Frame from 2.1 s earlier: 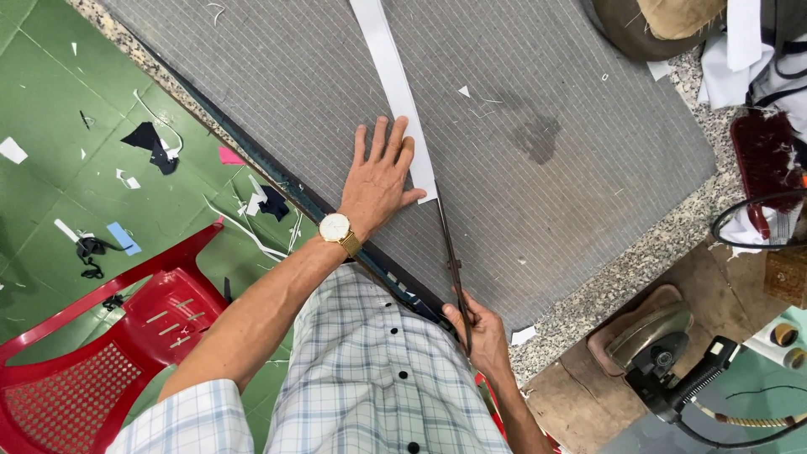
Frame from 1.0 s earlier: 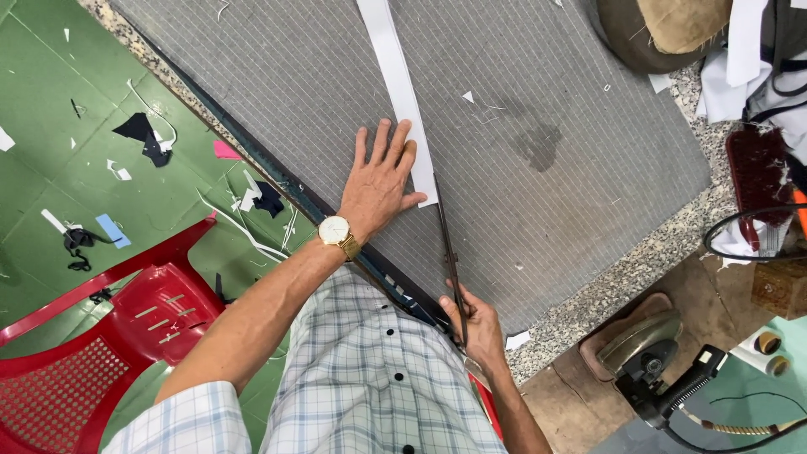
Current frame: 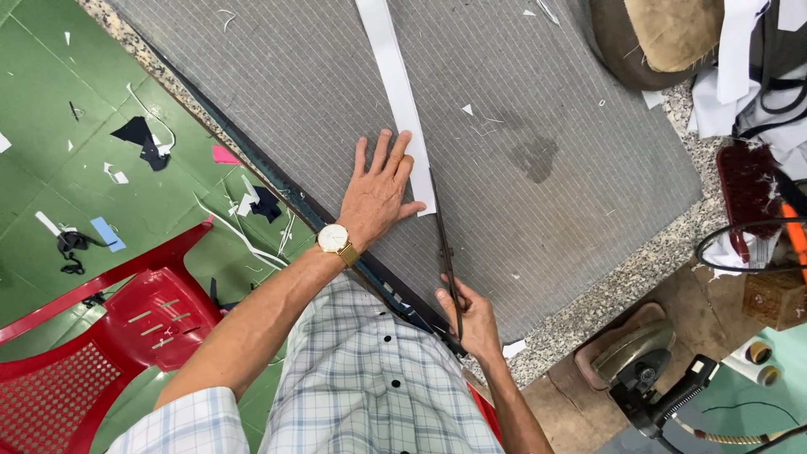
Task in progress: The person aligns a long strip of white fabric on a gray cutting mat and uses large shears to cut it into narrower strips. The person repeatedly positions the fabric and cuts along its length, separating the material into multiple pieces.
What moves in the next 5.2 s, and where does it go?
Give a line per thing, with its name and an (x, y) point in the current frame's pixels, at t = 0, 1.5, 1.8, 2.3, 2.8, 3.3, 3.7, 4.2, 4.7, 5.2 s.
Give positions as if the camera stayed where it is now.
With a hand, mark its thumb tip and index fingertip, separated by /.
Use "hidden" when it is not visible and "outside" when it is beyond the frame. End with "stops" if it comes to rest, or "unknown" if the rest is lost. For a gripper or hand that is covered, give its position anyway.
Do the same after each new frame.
left hand: (425, 209)/(407, 164) (417, 181)/(407, 166) (417, 181)/(407, 166) (415, 180)/(406, 163) (428, 222)/(408, 162) (422, 220)/(407, 164) (423, 223)/(411, 163) (420, 221)/(409, 163) (436, 225)/(407, 162) (434, 222)/(407, 163)
right hand: (441, 295)/(443, 282) (442, 289)/(443, 277) (436, 285)/(437, 274) (455, 310)/(438, 304) (454, 303)/(440, 293) (464, 300)/(441, 291) (464, 293)/(446, 296) (447, 286)/(442, 277) (442, 280)/(441, 269) (440, 279)/(441, 267)

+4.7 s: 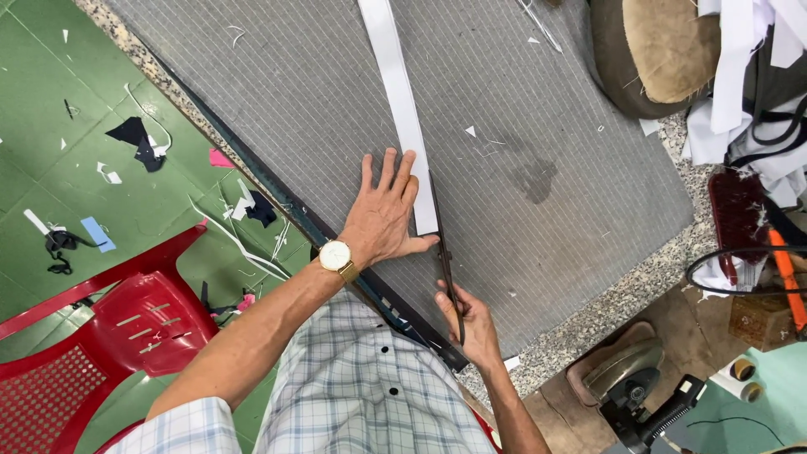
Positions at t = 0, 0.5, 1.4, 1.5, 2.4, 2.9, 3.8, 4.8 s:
large dark tailor's shears: (445, 256) (443, 256) (441, 241) (439, 242) (438, 227) stops
long white fabric strip: (392, 69) (392, 69) (391, 64) (389, 63) (389, 55) (388, 51) (383, 37) (386, 50)
left hand: (436, 244)/(409, 182) (435, 242)/(410, 182) (435, 237)/(409, 183) (436, 237)/(410, 182) (433, 236)/(409, 183) (436, 224)/(409, 183) (412, 172)/(397, 102) (411, 171)/(393, 108)
right hand: (439, 298)/(439, 287) (438, 297)/(438, 284) (431, 281)/(433, 272) (432, 282)/(434, 272) (430, 268)/(434, 261) (432, 267)/(434, 261) (438, 269)/(436, 255) (434, 264)/(431, 251)

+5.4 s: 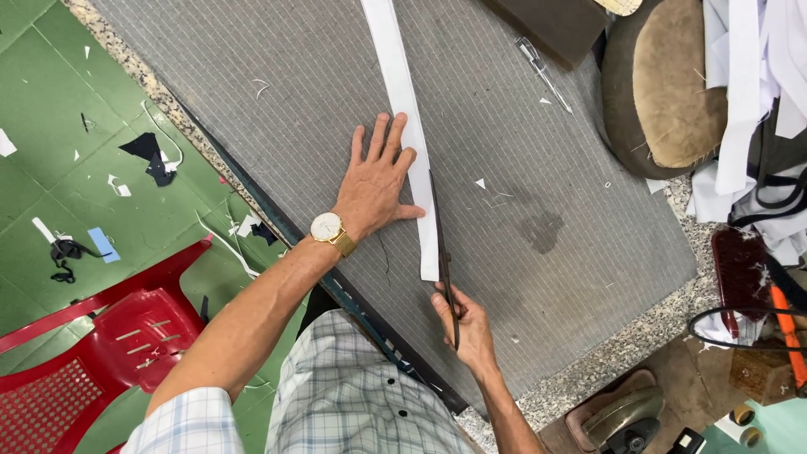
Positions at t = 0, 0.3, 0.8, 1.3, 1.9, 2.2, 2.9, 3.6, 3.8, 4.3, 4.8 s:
large dark tailor's shears: (444, 259) (444, 258) (443, 247) (443, 242) (439, 225) (441, 226) (436, 210) stops
long white fabric strip: (403, 106) (403, 106) (403, 104) (402, 101) (401, 96) (403, 96) (400, 89) (396, 79) stops
left hand: (421, 220)/(408, 161) (420, 219)/(408, 161) (421, 220)/(408, 161) (421, 220)/(408, 161) (421, 219)/(405, 160) (421, 218)/(405, 160) (421, 218)/(405, 158) (408, 144)/(403, 134) (414, 149)/(404, 114) (413, 155)/(396, 103) (414, 155)/(391, 113)
right hand: (434, 299)/(435, 292) (436, 299)/(436, 291) (434, 288)/(440, 282) (435, 282)/(441, 278) (429, 264)/(435, 261) (431, 266)/(439, 261) (425, 248)/(432, 245) (431, 249)/(431, 237) stops

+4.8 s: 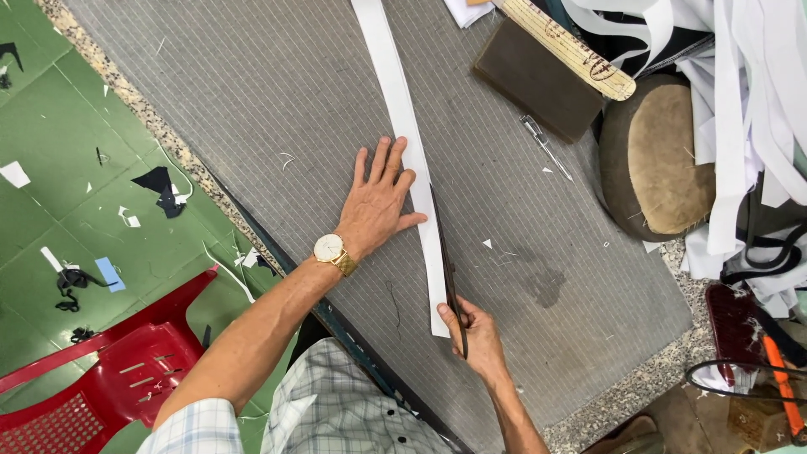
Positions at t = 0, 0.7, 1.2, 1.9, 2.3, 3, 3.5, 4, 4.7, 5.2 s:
large dark tailor's shears: (448, 269) (449, 265) (445, 254) (444, 252) (442, 240) (443, 238) (437, 223) (439, 222) (440, 222) (437, 214)
left hand: (425, 219)/(405, 182) (425, 218)/(406, 181) (427, 221)/(407, 181) (426, 221)/(407, 181) (426, 220)/(407, 181) (427, 220)/(407, 180) (426, 218)/(407, 180) (419, 191)/(405, 167) (414, 168)/(398, 118) (415, 169)/(393, 131)
right hand: (442, 309)/(442, 293) (442, 304)/(443, 289) (435, 291)/(440, 285) (437, 291)/(439, 288) (431, 277)/(435, 275) (433, 275)/(436, 271) (427, 259)/(432, 258) (429, 260)/(434, 260) (433, 260)/(439, 256) (428, 253)/(433, 250)

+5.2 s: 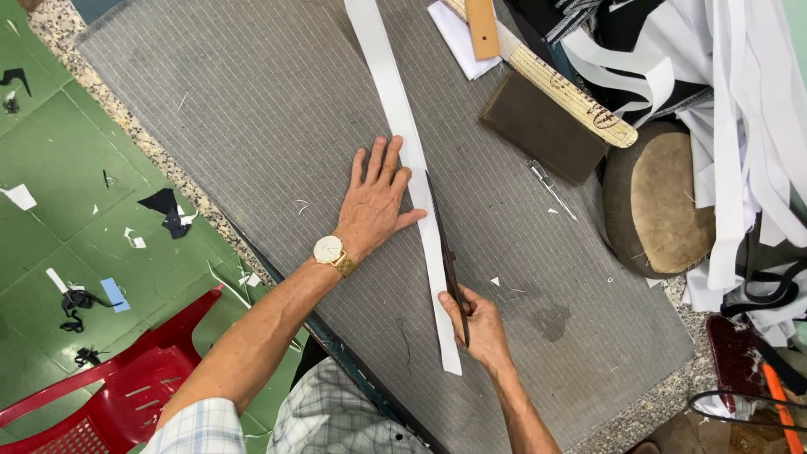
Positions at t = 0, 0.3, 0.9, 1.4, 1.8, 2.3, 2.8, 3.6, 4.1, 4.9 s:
large dark tailor's shears: (448, 256) (445, 248) (444, 242) (442, 231) (442, 227) (437, 214) (440, 215) (440, 214) (434, 200) (431, 191)
left hand: (427, 214)/(405, 177) (426, 214)/(404, 177) (426, 215)/(405, 177) (427, 214)/(405, 176) (426, 214)/(405, 176) (425, 214)/(404, 176) (410, 163)/(406, 137) (413, 169)/(389, 123) stops
right hand: (440, 296)/(443, 290) (436, 287)/(440, 280) (435, 281)/(441, 278) (432, 272)/(438, 267) (434, 265)/(438, 264) (429, 254)/(436, 250) (433, 253)/(440, 251) (435, 252)/(440, 252) (426, 238)/(433, 239) (427, 228)/(433, 231)

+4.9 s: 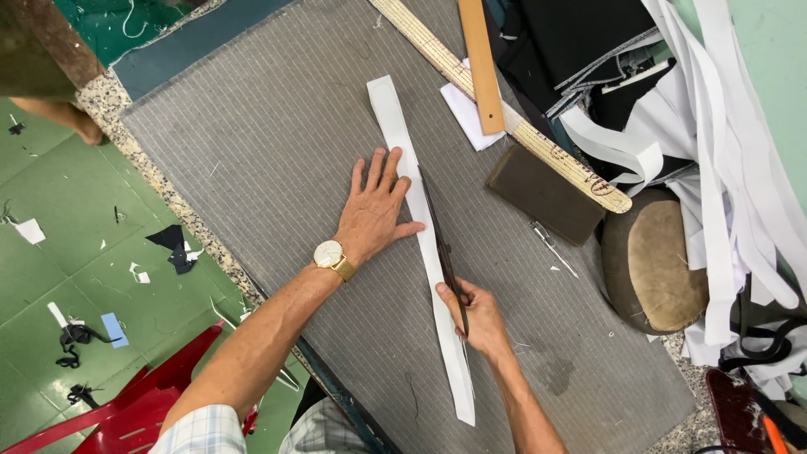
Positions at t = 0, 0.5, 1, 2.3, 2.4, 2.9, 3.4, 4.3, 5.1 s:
large dark tailor's shears: (443, 250) (442, 240) (441, 240) (443, 238) (442, 235) (438, 224) (437, 224) (435, 213) (437, 213)
left hand: (426, 231)/(404, 188) (425, 231)/(404, 186) (412, 188)/(404, 157) (414, 183)/(390, 153) stops
right hand: (439, 286)/(443, 287) (436, 276)/(439, 277) (438, 278)/(444, 278) (441, 275)/(445, 265) (438, 272)/(444, 271) (430, 262)/(440, 260) (431, 260)/(436, 264) (431, 253)/(435, 256) (434, 250)/(438, 255)

